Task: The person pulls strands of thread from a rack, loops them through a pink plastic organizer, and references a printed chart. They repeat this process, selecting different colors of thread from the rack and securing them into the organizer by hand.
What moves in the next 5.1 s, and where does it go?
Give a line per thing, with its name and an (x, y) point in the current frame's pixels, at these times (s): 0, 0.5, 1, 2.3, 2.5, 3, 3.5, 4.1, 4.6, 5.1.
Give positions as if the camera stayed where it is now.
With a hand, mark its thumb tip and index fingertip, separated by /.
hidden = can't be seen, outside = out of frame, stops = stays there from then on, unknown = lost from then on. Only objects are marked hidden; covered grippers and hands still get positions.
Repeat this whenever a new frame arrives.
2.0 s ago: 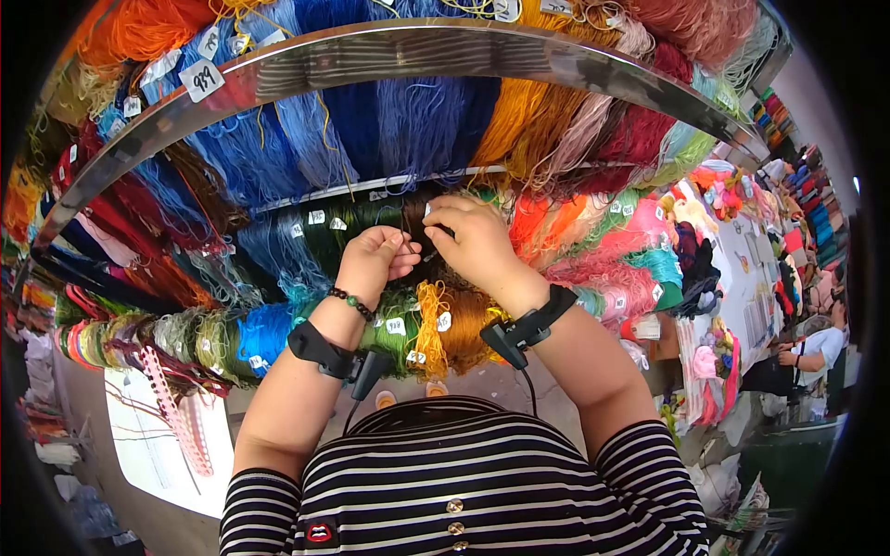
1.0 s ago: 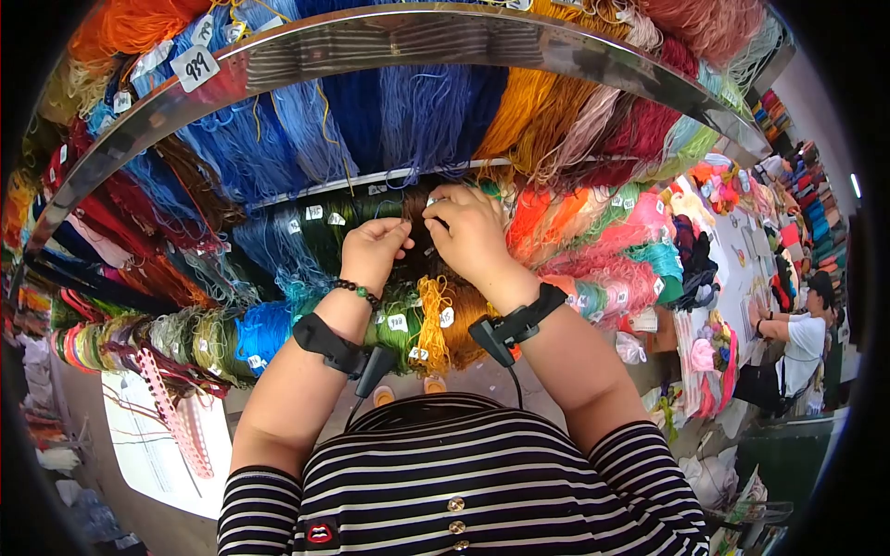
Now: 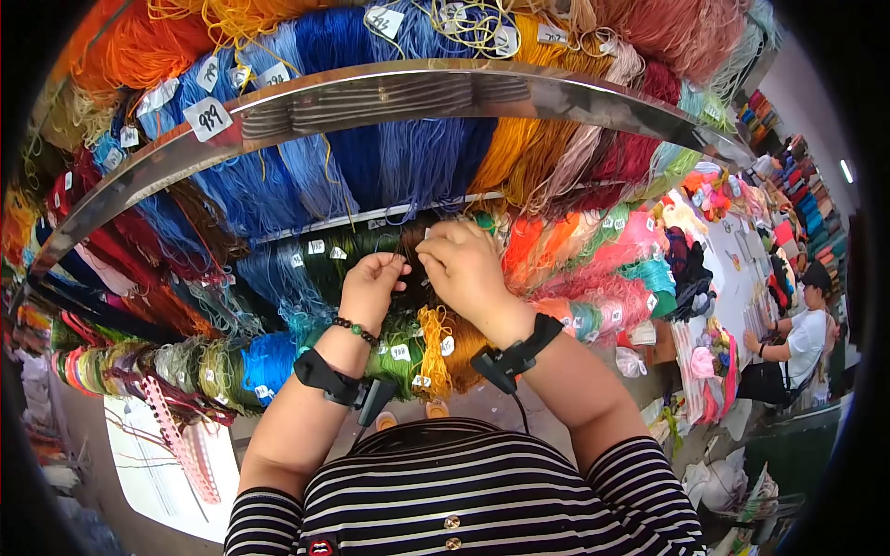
bunch of dark brown thread strands: (403, 253) (400, 253) (391, 254) (385, 253) (387, 254) (393, 257) (392, 254) (394, 265) (397, 253) (388, 266)
left hand: (400, 260)/(405, 260) (395, 259)/(399, 259) (383, 257)/(386, 257) (370, 252)/(376, 252) (372, 254)/(378, 253) (376, 256)/(383, 257) (377, 259)/(381, 257) (389, 262)/(395, 261) (377, 256)/(382, 255) (384, 275)/(391, 282)
right hand: (430, 258)/(427, 252) (414, 264)/(414, 263) (409, 263)/(412, 259) (403, 263)/(404, 261) (407, 262)/(409, 263) (410, 257)/(411, 260) (414, 248)/(412, 250) (399, 287)/(395, 286) (409, 274)/(414, 278) (404, 225)/(392, 219)

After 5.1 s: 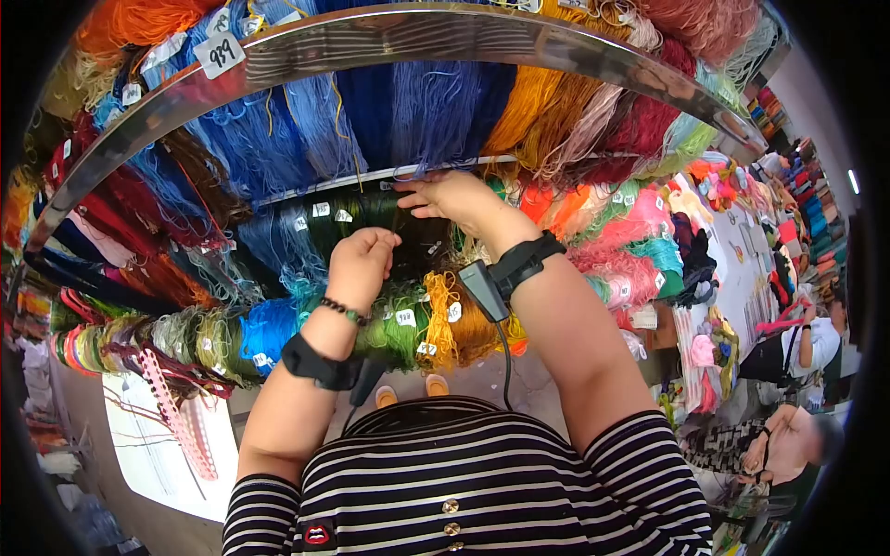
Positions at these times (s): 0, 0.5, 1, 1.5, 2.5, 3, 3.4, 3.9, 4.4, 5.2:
bunch of dark brown thread strands: (395, 229) (243, 263) (239, 313) (302, 293) (312, 294) (312, 294) (287, 304) (131, 334) (282, 309) (315, 285)
left hand: (390, 238)/(398, 246) (91, 383)/(89, 378) (326, 242)/(341, 239) (421, 219)/(418, 223) (419, 230)/(424, 227) (420, 226)/(428, 227) (391, 231)/(399, 237) unknown
right hand: (413, 187)/(400, 182) (411, 190)/(398, 185) (443, 216)/(436, 210) (446, 214)/(439, 207) (448, 213)/(440, 208) (448, 213)/(440, 208) (436, 218)/(419, 185) (437, 214)/(420, 181) (454, 210)/(446, 192) (454, 213)/(449, 190)

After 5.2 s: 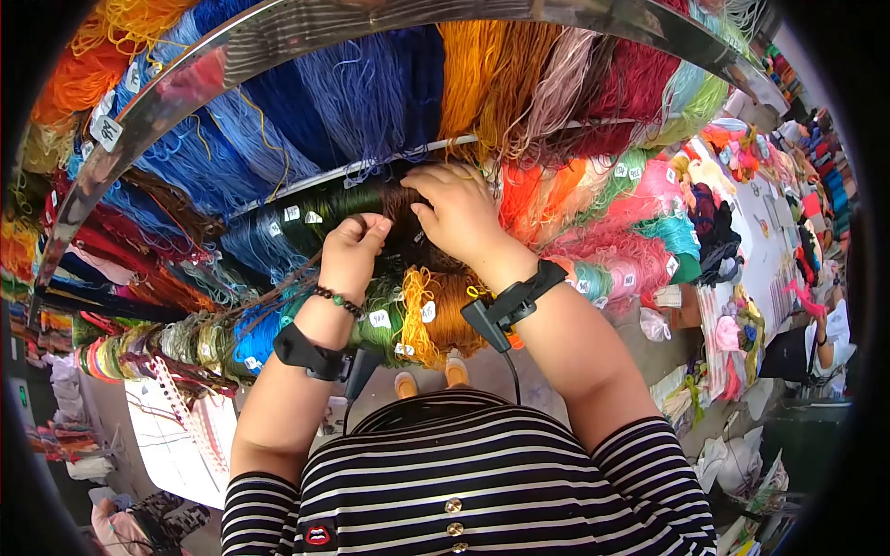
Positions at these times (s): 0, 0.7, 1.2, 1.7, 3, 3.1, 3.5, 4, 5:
bunch of dark brown thread strands: (286, 292) (288, 292) (287, 293) (288, 292) (278, 301) (271, 303) (218, 328) (145, 391) (283, 296)
left hand: (387, 221)/(388, 222) (382, 225)/(385, 226) (384, 222)/(383, 224) (387, 227)/(390, 220) (371, 230)/(379, 231) (367, 240)/(379, 244) (177, 330)/(182, 324) (81, 401)/(81, 391) (387, 221)/(386, 220)

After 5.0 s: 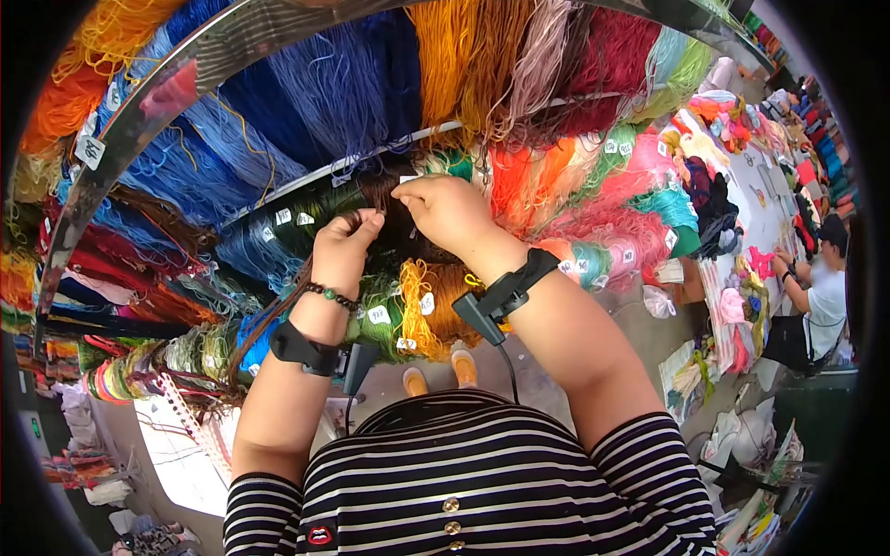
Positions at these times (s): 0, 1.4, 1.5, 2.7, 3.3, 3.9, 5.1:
bunch of dark brown thread strands: (281, 300) (278, 307) (278, 307) (115, 469) (222, 357) (273, 305) (224, 365)
left hand: (378, 215)/(377, 215) (383, 223)/(384, 225) (383, 223)/(384, 225) (87, 455)/(82, 445) (298, 248)/(311, 242) (372, 215)/(382, 211) (271, 299)/(281, 296)
right hand: (409, 198)/(401, 191) (390, 212)/(385, 215) (390, 212)/(386, 216) (402, 206)/(379, 175) (382, 214)/(390, 216) (389, 221)/(387, 219) (391, 222)/(367, 174)

